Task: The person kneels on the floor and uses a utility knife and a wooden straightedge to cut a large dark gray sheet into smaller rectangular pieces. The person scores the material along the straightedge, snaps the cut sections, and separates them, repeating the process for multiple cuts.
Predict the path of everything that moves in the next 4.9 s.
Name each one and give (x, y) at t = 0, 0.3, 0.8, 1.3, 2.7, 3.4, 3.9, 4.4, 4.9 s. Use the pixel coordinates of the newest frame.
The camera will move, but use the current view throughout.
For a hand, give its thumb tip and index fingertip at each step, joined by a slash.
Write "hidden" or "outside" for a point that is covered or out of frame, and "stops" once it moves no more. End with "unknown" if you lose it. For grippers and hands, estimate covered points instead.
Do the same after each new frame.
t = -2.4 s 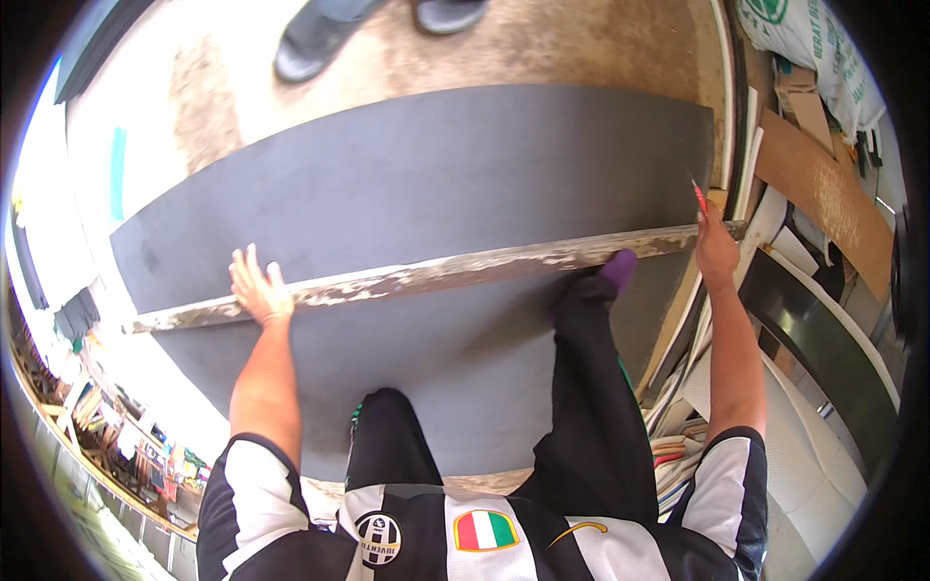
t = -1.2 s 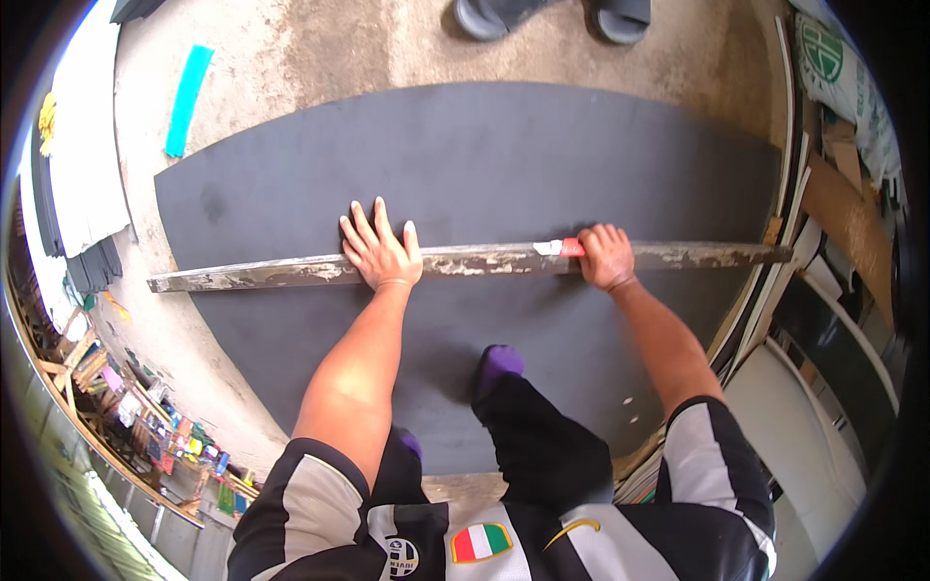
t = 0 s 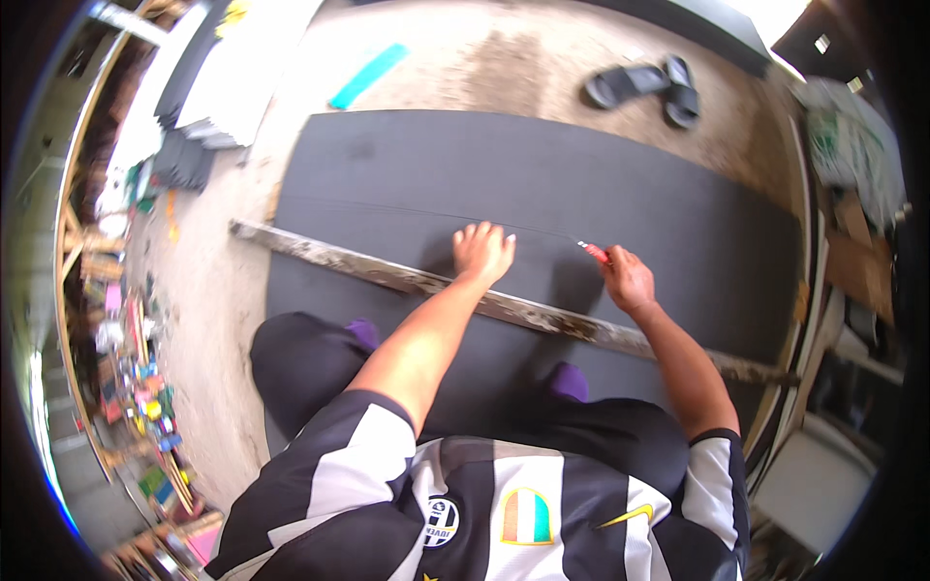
red utility knife: (597, 253) (507, 148) (370, 170) (321, 190) (327, 197) (296, 198) (350, 197) (315, 199) (403, 198)
large dark gray sheet: (501, 283) (501, 283) (501, 283) (380, 255) (352, 253) (346, 255) (340, 257) (334, 259) (363, 264)
left hand: (509, 235)/(496, 237) (429, 159)/(415, 160) (341, 250)/(334, 254) (301, 197)/(303, 203) (282, 202)/(292, 208) (280, 204)/(291, 207) (279, 198)/(284, 201) (274, 198)/(280, 200) (294, 197)/(296, 202)
right hand: (603, 263)/(610, 257) (515, 162)/(527, 157) (373, 178)/(385, 173) (326, 197)/(334, 190) (334, 202)/(339, 196) (307, 202)/(314, 197) (359, 203)/(363, 196) (327, 202)/(334, 197) (409, 200)/(417, 197)

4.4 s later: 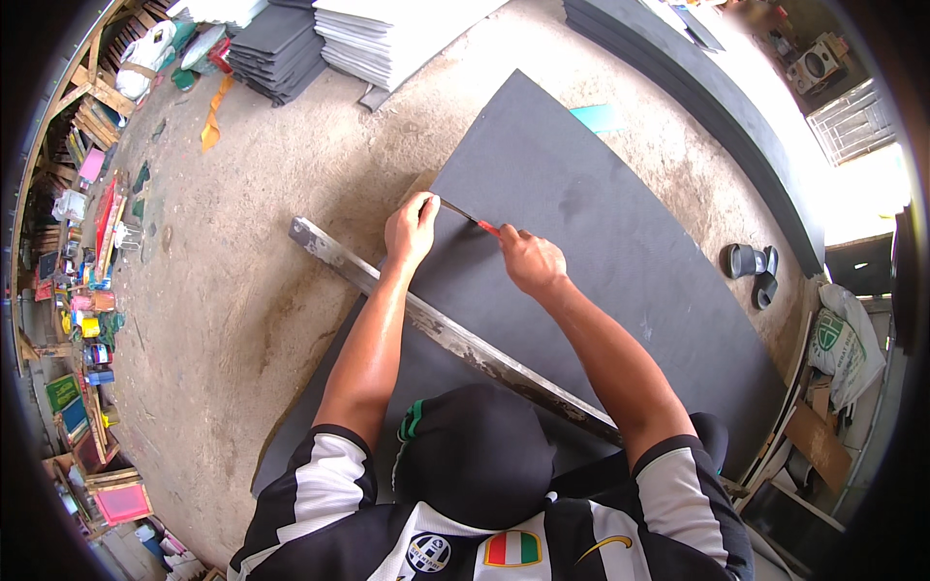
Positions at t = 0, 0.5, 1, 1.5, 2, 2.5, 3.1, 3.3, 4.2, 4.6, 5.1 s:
red utility knife: (488, 228) (580, 282) (521, 246) (540, 262) (607, 294) (559, 276) (644, 336) (642, 314) (596, 305) (658, 353) (630, 331)
large dark gray sheet: (488, 314) (500, 323) (496, 316) (499, 321) (517, 332) (515, 336) (527, 327) (537, 350) (576, 376) (577, 379) (585, 383)
left hand: (436, 196)/(432, 197) (442, 200)/(435, 204) (471, 215)/(457, 221) (467, 220)/(461, 220) (514, 243)/(495, 248) (517, 251)/(502, 257) (516, 252)/(501, 255) (544, 294)/(524, 269) (558, 312)/(545, 285) (558, 315)/(540, 285) (592, 339)/(577, 313)
right hand: (508, 244)/(513, 241) (590, 289)/(594, 289) (536, 260)/(541, 260) (562, 276)/(561, 274) (616, 303)/(620, 304) (577, 287)/(579, 287) (659, 340)/(657, 340) (652, 323)/(652, 324) (616, 324)/(610, 315) (672, 360)/(667, 357) (648, 344)/(642, 336)

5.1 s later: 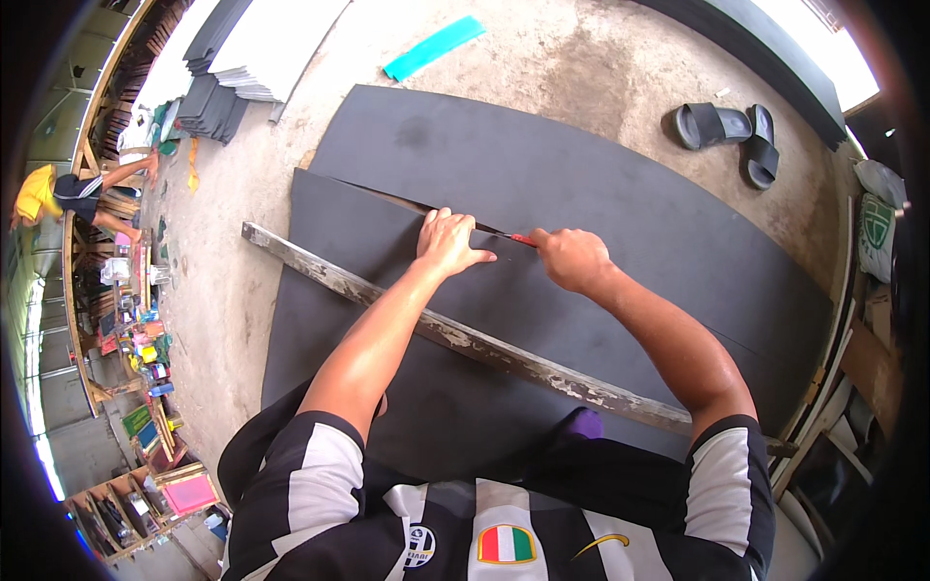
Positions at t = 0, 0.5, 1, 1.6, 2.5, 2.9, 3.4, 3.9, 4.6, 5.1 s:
red utility knife: (523, 240) (602, 273) (605, 261) (607, 254) (619, 276) (674, 298) (616, 277) (715, 323) (698, 319) (748, 342)
large dark gray sheet: (494, 309) (497, 312) (502, 321) (517, 327) (547, 335) (559, 341) (547, 342) (554, 346) (597, 360) (604, 359)
left hand: (492, 258)/(467, 234) (489, 260)/(462, 235) (551, 283)/(532, 261) (548, 280)/(543, 256) (533, 276)/(526, 249) (572, 288)/(550, 258) (576, 292)/(558, 264) (592, 302)/(568, 269) (629, 320)/(616, 294) (651, 326)/(630, 298)
right hand: (554, 252)/(547, 243) (632, 283)/(627, 278) (628, 270)/(631, 265) (624, 267)/(620, 254) (650, 292)/(642, 281) (693, 310)/(686, 300) (639, 293)/(633, 279) (727, 327)/(723, 321) (720, 332)/(712, 322) (756, 355)/(754, 343)

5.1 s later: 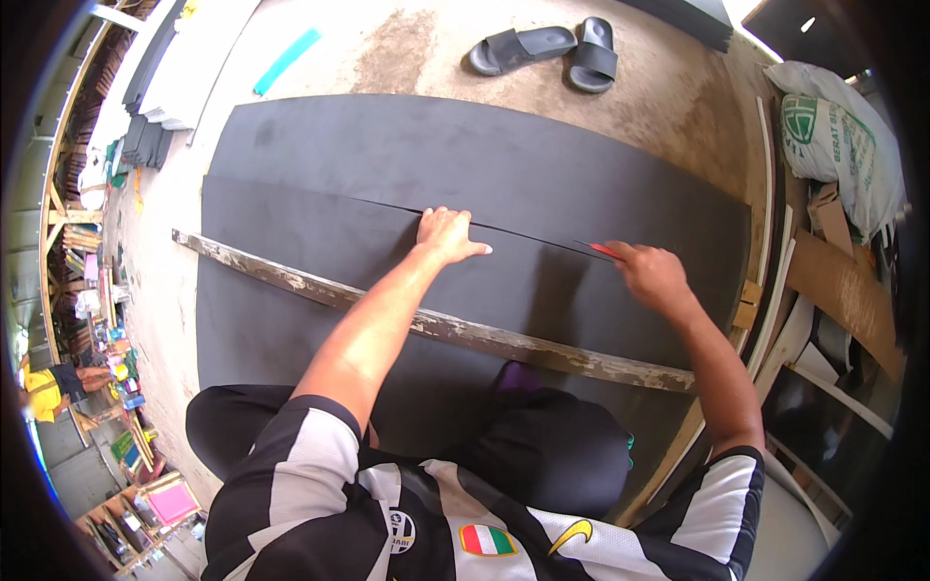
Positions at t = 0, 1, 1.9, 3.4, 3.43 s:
red utility knife: (603, 250) (621, 262) (635, 268) (731, 301) (727, 299)
large dark gray sheet: (437, 290) (433, 291) (484, 302) (516, 312) (517, 313)
left hand: (482, 251)/(457, 228) (480, 257)/(461, 231) (532, 273)/(513, 249) (567, 280)/(550, 254) (570, 280)/(553, 253)
right hand: (618, 263)/(613, 251) (640, 268)/(634, 264) (657, 281)/(652, 274) (740, 313)/(736, 302) (739, 312)/(735, 301)

